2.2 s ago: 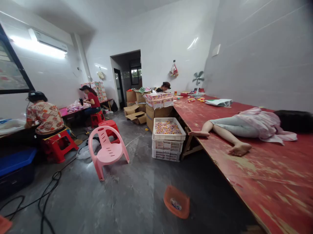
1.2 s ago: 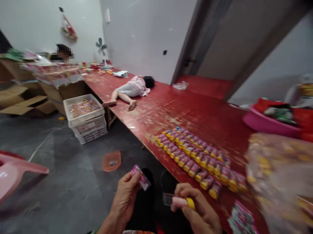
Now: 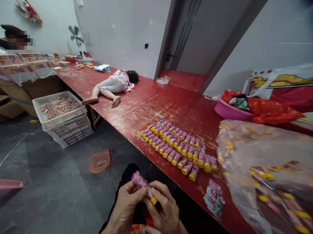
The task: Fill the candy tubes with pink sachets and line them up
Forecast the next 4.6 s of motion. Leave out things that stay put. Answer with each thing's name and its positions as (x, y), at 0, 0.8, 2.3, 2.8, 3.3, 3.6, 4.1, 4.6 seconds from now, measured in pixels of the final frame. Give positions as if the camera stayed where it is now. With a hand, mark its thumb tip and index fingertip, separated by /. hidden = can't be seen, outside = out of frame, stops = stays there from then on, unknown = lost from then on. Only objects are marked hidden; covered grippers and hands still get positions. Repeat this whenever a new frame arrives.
clear candy tube with yellow cap: (147, 192) (152, 194) (184, 197) (181, 196) (179, 201) (180, 199) (181, 201) (175, 194)
pink printed sachet: (141, 183) (149, 189) (185, 194) (183, 193) (181, 195) (182, 194) (182, 195) (175, 189)
left hand: (146, 187)/(146, 183) (155, 203)/(157, 191) unknown
right hand: (152, 201)/(153, 192) (165, 209)/(159, 201) (181, 199)/(180, 191) (183, 200)/(182, 184) (181, 196)/(179, 185) (181, 194)/(179, 185) (183, 194)/(182, 184) (181, 215)/(184, 201)

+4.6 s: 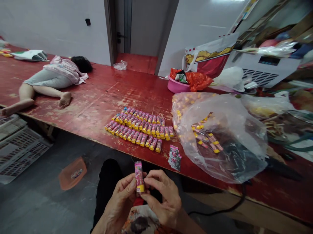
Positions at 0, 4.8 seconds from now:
left hand: (137, 179)/(144, 173) (171, 158)/(171, 157)
right hand: (146, 194)/(144, 183) (218, 154)/(217, 153)

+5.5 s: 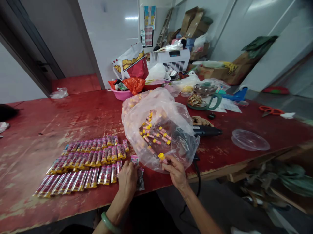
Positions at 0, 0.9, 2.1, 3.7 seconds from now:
clear candy tube with yellow cap: (164, 159) (163, 158) (162, 158) (98, 213)
pink printed sachet: (134, 161) (136, 170) (136, 171) outside
left hand: (135, 164)/(134, 167) (137, 174)/(135, 176) (129, 175)/(134, 176) outside
right hand: (164, 164)/(164, 162) (162, 164)/(163, 161) (162, 164)/(163, 162) (97, 221)/(98, 214)

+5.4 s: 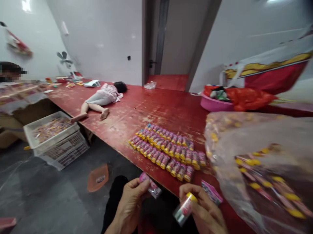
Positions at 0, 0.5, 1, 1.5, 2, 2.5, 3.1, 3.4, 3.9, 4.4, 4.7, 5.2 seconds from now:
clear candy tube with yellow cap: (185, 209) (179, 204) (167, 198) (168, 203) (171, 205) (171, 204) (173, 203) (171, 202) (170, 202) (165, 182) (153, 154) (161, 152)
pink printed sachet: (151, 186) (154, 189) (159, 190) (163, 194) (167, 198) (169, 198) (171, 198) (168, 196) (168, 196) (163, 176) (154, 152) (162, 151)
left hand: (151, 181)/(152, 183) (153, 183)/(152, 186) (165, 195)/(162, 190) (165, 198)/(166, 191) (173, 209)/(170, 197) (176, 213)/(174, 199) (176, 213)/(175, 201) (175, 210)/(174, 197) (174, 211)/(173, 198) (169, 185)/(168, 183) (158, 157)/(155, 151) (160, 152)/(155, 147)
right hand: (194, 200)/(187, 195) (188, 211)/(190, 205) (171, 211)/(177, 205) (179, 222)/(171, 208) (184, 222)/(177, 214) (187, 224)/(181, 216) (190, 223)/(182, 218) (187, 220)/(182, 215) (186, 221)/(181, 217) (187, 220)/(180, 217) (208, 230)/(197, 229) (298, 209)/(279, 205)

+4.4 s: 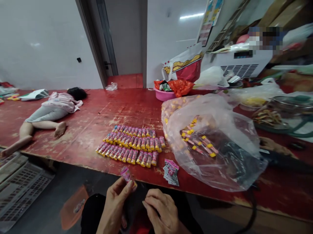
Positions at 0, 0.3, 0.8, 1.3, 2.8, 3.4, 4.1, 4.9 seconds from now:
clear candy tube with yellow cap: (130, 179) (121, 156) (128, 152) (129, 153) hidden hidden hidden hidden
pink printed sachet: (127, 175) (121, 154) (129, 151) (129, 152) hidden hidden hidden hidden
clear candy tube with yellow cap: hidden hidden hidden hidden (167, 189) (147, 199) (147, 197) (147, 196)
pink printed sachet: hidden hidden (173, 164) (172, 164) (143, 180) (138, 190) (143, 192) (143, 191)
left hand: (133, 181)/(135, 179) (126, 157)/(124, 153) (127, 153)/(122, 149) (153, 180)/(153, 179) (140, 176)/(139, 176) (137, 185)/(138, 181) (146, 193)/(147, 188) (150, 197)/(149, 188)
right hand: (149, 204)/(144, 205) (167, 201)/(160, 205) (207, 154)/(200, 157) (175, 169)/(172, 176) (169, 192)/(171, 185) (147, 207)/(152, 203) (159, 205)/(153, 199) (160, 206)/(152, 201)

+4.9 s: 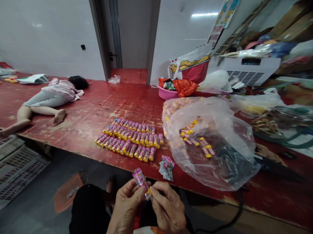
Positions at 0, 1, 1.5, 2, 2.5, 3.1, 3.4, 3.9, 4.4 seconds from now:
clear candy tube with yellow cap: (144, 186) (142, 183) (133, 149) stops
pink printed sachet: (141, 181) (139, 177) (133, 147) stops
pink printed sachet: hidden hidden hidden hidden (167, 161) (163, 167) (151, 175) (146, 174) (144, 177)
left hand: (147, 187)/(146, 179) (146, 182)/(144, 179) (129, 176)/(129, 174) (125, 176)/(125, 173) (137, 178)/(136, 176) (147, 172)/(150, 178) (154, 172)/(154, 172) (151, 168)/(150, 172) (146, 172)/(145, 172)
right hand: (156, 196)/(149, 190) (144, 189)/(144, 188) (133, 150)/(136, 147) (162, 154)/(161, 154) (170, 168)/(168, 172) (174, 178)/(166, 173) (164, 183)/(155, 180) (156, 165)/(152, 159) (157, 164)/(156, 159)

